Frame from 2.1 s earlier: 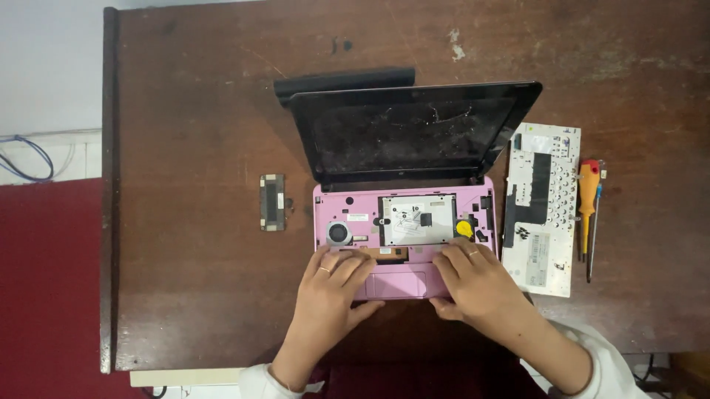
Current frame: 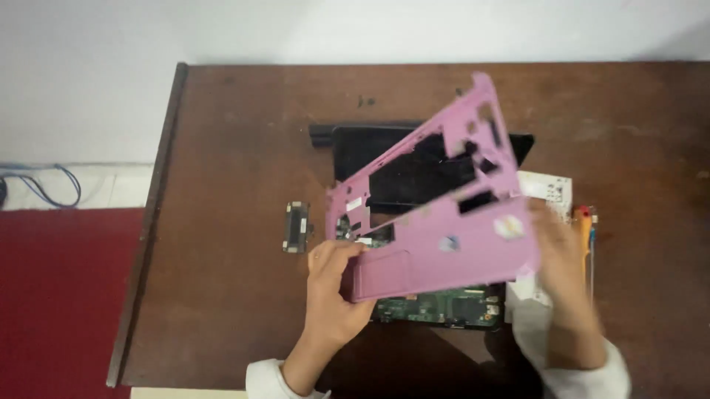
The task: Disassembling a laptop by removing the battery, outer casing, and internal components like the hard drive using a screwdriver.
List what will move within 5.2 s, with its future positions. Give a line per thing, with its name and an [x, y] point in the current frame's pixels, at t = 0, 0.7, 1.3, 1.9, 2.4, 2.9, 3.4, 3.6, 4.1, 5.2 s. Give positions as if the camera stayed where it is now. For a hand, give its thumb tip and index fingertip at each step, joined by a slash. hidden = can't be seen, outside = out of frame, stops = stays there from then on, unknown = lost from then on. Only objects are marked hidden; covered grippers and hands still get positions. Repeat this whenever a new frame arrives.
pink laptop top case: [433, 208] [403, 232] [459, 201] [444, 206] [418, 253] [415, 246] [422, 254] [418, 256] [419, 260] [423, 255]
left hand: [374, 280]/[366, 253] [459, 273]/[459, 242] [371, 219]/[360, 209] [337, 226]/[347, 207] [347, 233]/[344, 228] [343, 238]/[331, 221] [345, 242]/[334, 238] [343, 243]/[333, 237] [347, 248]/[332, 249] [353, 240]/[338, 240]
right hand: [538, 210]/[517, 207] [504, 220]/[494, 202] [579, 212]/[571, 191] [547, 215]/[561, 180] [500, 263]/[494, 224] [511, 261]/[505, 227] [500, 268]/[510, 242] [495, 270]/[503, 245] [490, 267]/[506, 235] [560, 266]/[573, 244]

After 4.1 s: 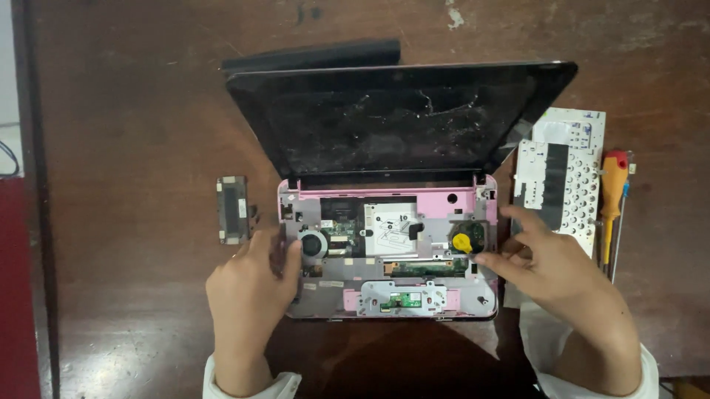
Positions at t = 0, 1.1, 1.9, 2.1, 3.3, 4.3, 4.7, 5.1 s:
silver-backed laptop keyboard: [558, 197] [558, 197] [563, 222] [560, 217] [558, 203] stops
yellow screwdriver with red cap: [612, 192] [612, 192] [612, 192] [612, 192] [639, 205] [694, 240] outside outside
left hand: [295, 246]/[277, 248] [302, 235]/[283, 236] [301, 234]/[283, 237] [300, 234]/[282, 239] [300, 217]/[281, 234] [297, 220]/[294, 208] [287, 232]/[291, 221] [287, 240]/[291, 236]
right hand: [479, 258]/[501, 207] [573, 263]/[592, 228] [528, 311]/[586, 277] [528, 305]/[590, 267] [625, 207]/[631, 198] [700, 228]/[688, 242] outside outside

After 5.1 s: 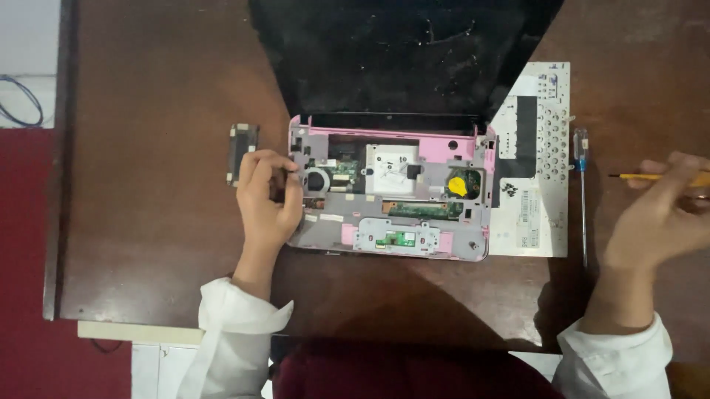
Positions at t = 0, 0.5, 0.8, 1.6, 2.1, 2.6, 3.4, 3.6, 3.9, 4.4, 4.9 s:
yellow screwdriver with red cap: [688, 178] [599, 222] [506, 247] [473, 237] [484, 224] [472, 230] [482, 239] [465, 243] [453, 227] [461, 229] [466, 221]
left hand: [291, 174]/[295, 171] [389, 248]/[404, 240] [417, 261]/[423, 256] [427, 267]/[432, 255] stops
right hand: [698, 157]/[682, 161] [582, 209]/[693, 213] [509, 252]/[534, 263] [475, 235]/[510, 244] [494, 220]/[529, 231] [475, 236]/[512, 238] [468, 226]/[534, 244] [448, 249]/[499, 244] [444, 249]/[473, 217] [463, 255]/[479, 237] [474, 242]/[477, 226]

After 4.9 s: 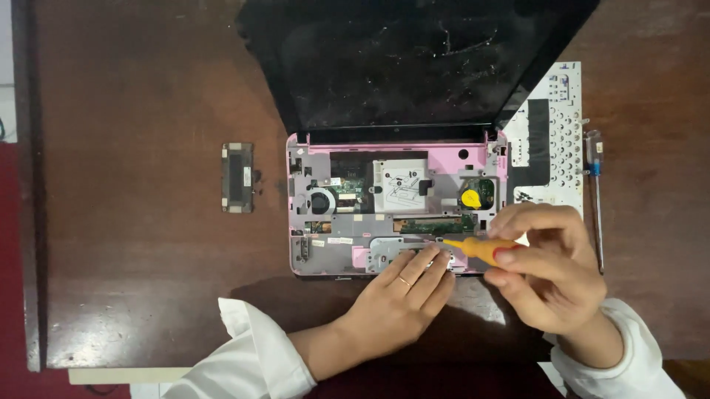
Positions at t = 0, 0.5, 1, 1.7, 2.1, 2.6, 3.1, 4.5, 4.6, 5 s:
yellow screwdriver with red cap: [488, 250] [491, 244] [492, 243] [493, 255] [499, 248] [493, 257] [487, 261] [519, 268] [522, 271] [536, 274]
left hand: [440, 292]/[447, 276] [439, 290]/[447, 277] [439, 291]/[447, 277] [439, 290]/[448, 275] [438, 289]/[447, 276] [434, 259]/[436, 246] [441, 257]/[436, 238] [445, 256]/[436, 240] [447, 258]/[436, 241] [440, 248]/[437, 245]
right hand: [497, 271]/[500, 255] [519, 264]/[516, 243] [521, 261]/[523, 234] [493, 286]/[509, 256] [526, 280]/[517, 250] [503, 286]/[503, 252] [486, 296]/[505, 268] [543, 281]/[554, 305] [545, 284]/[557, 308] [561, 301]/[580, 308]

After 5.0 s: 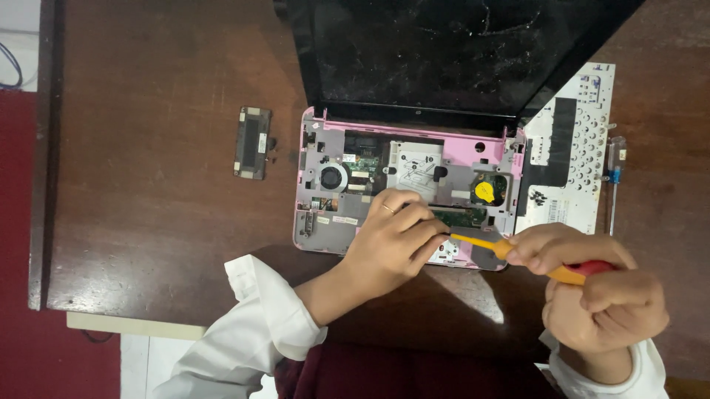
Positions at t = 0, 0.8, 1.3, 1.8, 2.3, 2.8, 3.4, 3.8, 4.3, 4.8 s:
yellow screwdriver with red cap: [544, 264] [508, 276] [485, 275] [462, 266] [438, 242] [440, 250] [434, 232] [439, 243] [422, 225] [433, 225]
left hand: [447, 232]/[445, 230] [341, 234]/[330, 233] [331, 227]/[340, 226] [329, 228]/[336, 220] [330, 232]/[338, 223] [324, 233]/[341, 224] [390, 215]/[413, 206] [399, 210]/[401, 212] stops
right hand: [566, 292]/[584, 302] [491, 291]/[501, 282] [487, 279]/[457, 254] [461, 275]/[439, 247] [423, 245]/[448, 225] [439, 262]/[446, 279] [416, 264]/[388, 235] [446, 254]/[412, 242] [450, 248]/[421, 228] [446, 239]/[418, 221]

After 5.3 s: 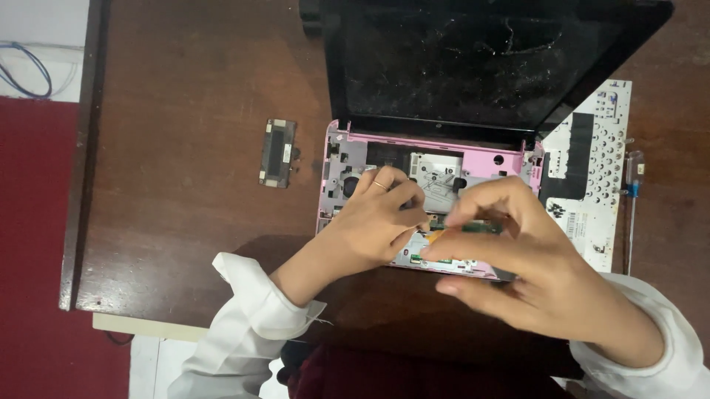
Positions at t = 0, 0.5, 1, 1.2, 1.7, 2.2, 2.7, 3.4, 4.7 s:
yellow screwdriver with red cap: [437, 236] [440, 238] [449, 236] [447, 237] [456, 232] [457, 236] [445, 238] [444, 250] [479, 267]
left hand: [413, 219]/[415, 223] [409, 222]/[413, 224] [411, 221]/[409, 227] [409, 222]/[410, 227] [410, 235]/[422, 228] [414, 241]/[419, 231] [414, 239]/[421, 233] stops
right hand: [450, 277]/[430, 250] [453, 259]/[433, 252] [460, 244]/[435, 227] [442, 257]/[433, 227] [469, 245]/[443, 220] [477, 247]/[451, 228] [501, 242]/[488, 283] [465, 262]/[449, 278] [474, 277]/[498, 263]

